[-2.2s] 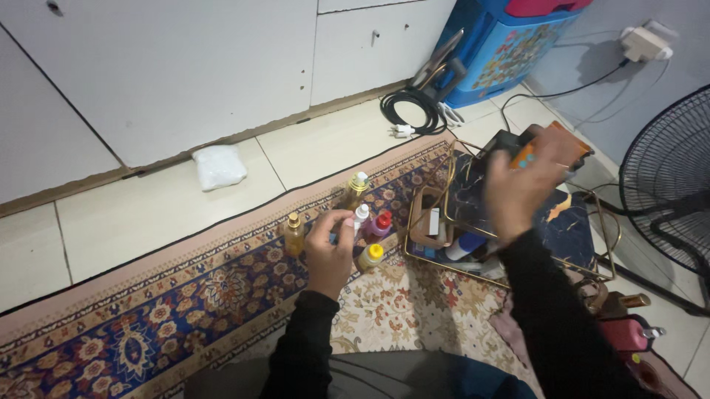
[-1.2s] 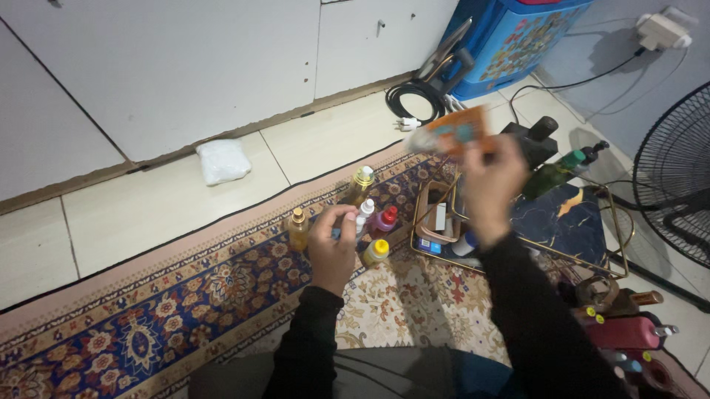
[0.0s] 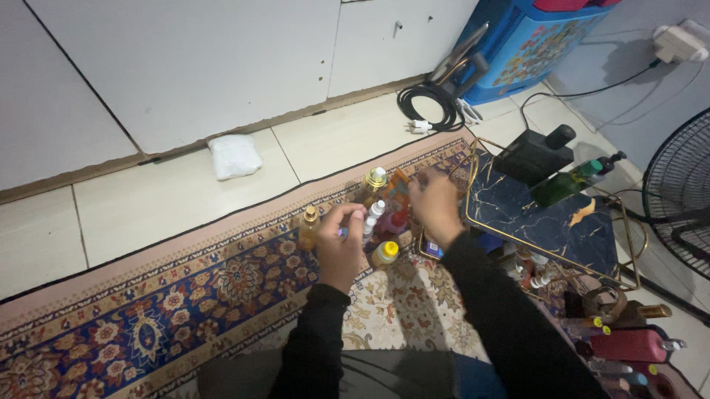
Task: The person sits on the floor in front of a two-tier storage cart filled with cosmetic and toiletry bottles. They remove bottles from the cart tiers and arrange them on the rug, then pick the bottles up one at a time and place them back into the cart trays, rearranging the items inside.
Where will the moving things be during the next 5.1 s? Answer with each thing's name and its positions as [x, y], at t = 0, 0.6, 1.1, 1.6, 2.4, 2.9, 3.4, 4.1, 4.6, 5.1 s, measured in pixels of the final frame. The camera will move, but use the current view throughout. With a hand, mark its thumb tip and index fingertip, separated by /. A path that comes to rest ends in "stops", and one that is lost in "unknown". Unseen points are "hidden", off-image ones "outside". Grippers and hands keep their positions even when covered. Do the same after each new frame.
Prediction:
black square perfume bottle: [534, 156] [522, 158] [511, 174] [454, 159] [310, 288] [311, 266] stops
green bottle with green cap: [565, 184] [565, 184] [565, 184] [565, 184] [565, 184] [565, 184] [565, 184] [542, 201] [408, 273] [373, 285]
left hand: [359, 213]/[363, 210] [360, 214]/[363, 211] [358, 213]/[363, 212] [240, 204]/[255, 196] [254, 205]/[267, 196] [363, 213]/[368, 206] [380, 217]/[382, 211] [370, 213]/[374, 210] stops
right hand: [414, 182]/[419, 176] [531, 138]/[562, 126] [497, 162]/[546, 150] [438, 191]/[476, 144] [317, 311]/[289, 266] [389, 252]/[386, 233] [550, 193]/[587, 193] [515, 205]/[534, 194] [390, 289]/[402, 265] [359, 298]/[368, 274]

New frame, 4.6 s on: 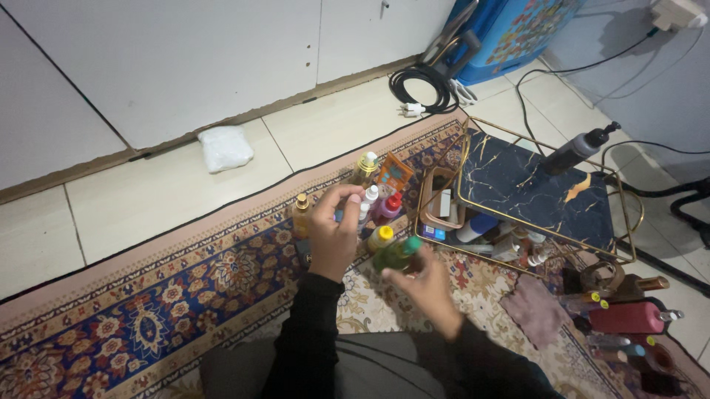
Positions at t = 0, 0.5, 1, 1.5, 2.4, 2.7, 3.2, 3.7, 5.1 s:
green bottle with green cap: [396, 255] [364, 269] [364, 263] stops
dark pump bottle: [576, 152] [576, 152] [576, 152] [576, 152] [563, 164] [509, 208] [392, 274] [389, 262] [389, 262]
left hand: [355, 196]/[361, 193] [356, 197]/[363, 193] [363, 199]/[366, 194] [366, 199]/[371, 194] [365, 200]/[370, 195] [363, 200]/[367, 196] [365, 202]/[370, 197] [389, 211]/[392, 207] [566, 236]/[568, 209]
right hand: [384, 273]/[395, 248] [355, 283]/[363, 259] [446, 252]/[444, 237] [555, 162]/[601, 159] [536, 173]/[545, 162] [492, 232]/[499, 216] [381, 289]/[383, 261] [405, 268]/[403, 252] [612, 242]/[605, 242]

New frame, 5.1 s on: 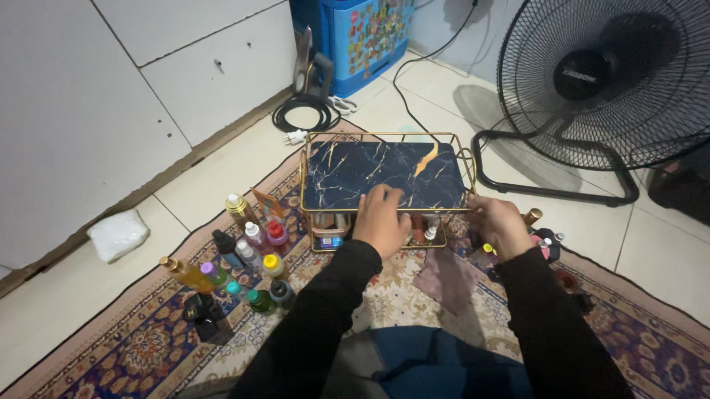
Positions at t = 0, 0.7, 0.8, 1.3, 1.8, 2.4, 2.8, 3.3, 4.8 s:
dark marble-pattern tray panel: [385, 175] [390, 173] [390, 173] [396, 164] [414, 165] [630, 255] [689, 329] [655, 342] [647, 336]
left hand: [406, 218]/[401, 193] [422, 237]/[433, 216] [424, 240]/[436, 220] [432, 237]/[429, 201] [415, 229]/[416, 208] [540, 293]/[540, 271] [570, 319]/[573, 302] [538, 304]/[540, 290] [361, 291]/[360, 278]
right hand: [475, 202]/[471, 204] [478, 210]/[464, 200] [476, 206]/[467, 197] [470, 189]/[458, 180] [502, 190]/[491, 183] outside/[706, 332] outside/[706, 374] [685, 395]/[681, 378] [440, 255]/[445, 243]

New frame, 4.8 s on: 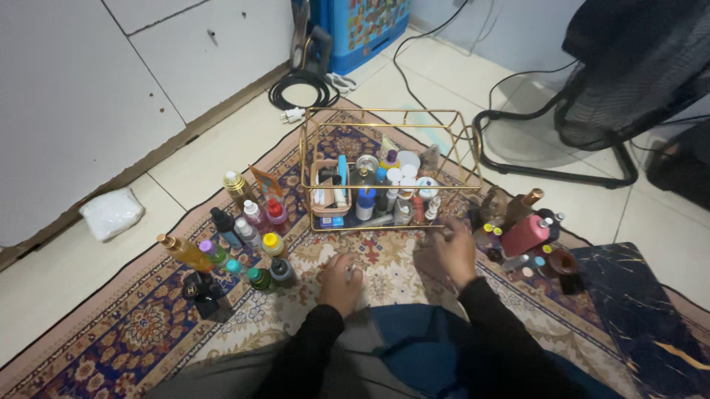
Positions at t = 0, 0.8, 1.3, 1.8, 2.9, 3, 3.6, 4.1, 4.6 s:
small clear bottle with white cap: [433, 207] [438, 216] hidden hidden hidden hidden hidden hidden [455, 211]
small glass bottle with pale cap: hidden hidden [433, 216] [432, 211] [452, 208] [453, 211] [453, 214] [453, 209] [452, 205]
right hand: [437, 236]/[443, 224] [439, 219]/[438, 213] [460, 221]/[458, 213] [434, 210]/[435, 209] [453, 206]/[457, 205] [455, 215]/[460, 218] [456, 217]/[457, 211] [436, 208]/[444, 202] [420, 204]/[423, 201]

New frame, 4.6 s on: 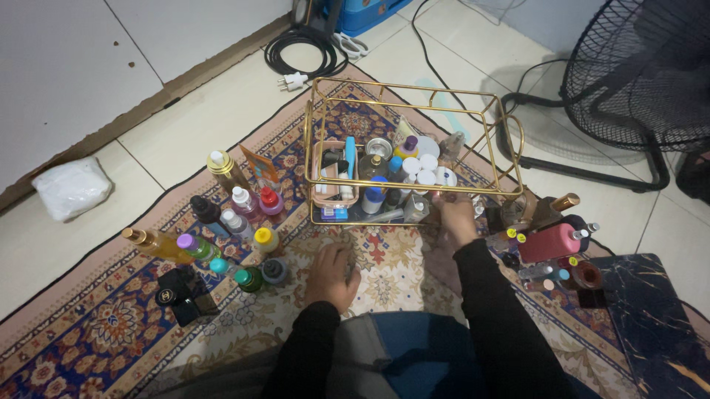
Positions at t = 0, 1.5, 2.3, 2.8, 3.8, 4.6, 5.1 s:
slim reddish spray bottle: [437, 202] [599, 251] [605, 249] stops
clear glass perfume bottle: [416, 207] [416, 207] [416, 207] [419, 208] [491, 220] stops
right hand: [435, 196]/[438, 192] [587, 252]/[599, 246] [438, 229]/[451, 215] [414, 210]/[427, 201] [480, 222]/[491, 216] [404, 229]/[400, 212] [420, 215]/[422, 216]

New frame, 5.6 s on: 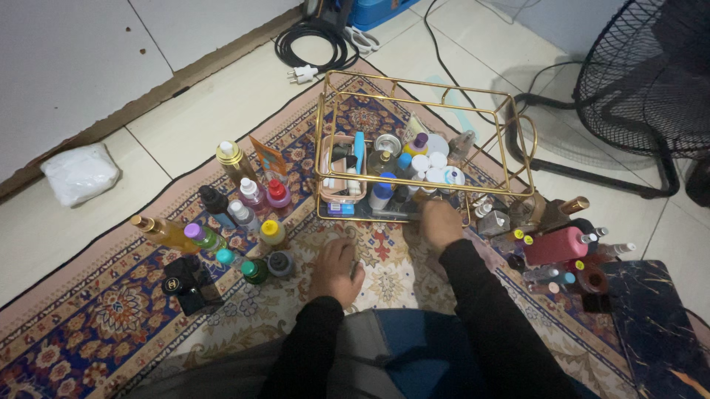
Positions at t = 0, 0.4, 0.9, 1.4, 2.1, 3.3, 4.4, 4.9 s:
long slim silver-grey tube: [396, 214] [422, 215] [498, 259] [503, 267] stops
amber jar with white lid: [433, 181] [433, 181] [433, 181] [433, 181] [443, 184] [299, 212] stops
small translucent white bottle: hidden hidden hidden hidden hidden hidden [430, 200] [325, 234]
left hand: [359, 265]/[354, 247] [360, 264]/[355, 248] [361, 268]/[356, 249] [360, 266]/[353, 246] [359, 266]/[352, 249] [354, 257]/[321, 229] [346, 259]/[336, 238] [352, 259]/[341, 238]
right hand: [426, 217]/[426, 216] [454, 233]/[455, 223] [517, 283]/[520, 272] [430, 206]/[449, 190] [434, 192]/[453, 181] [296, 221]/[292, 198] [433, 192]/[448, 191] [327, 237]/[330, 227]

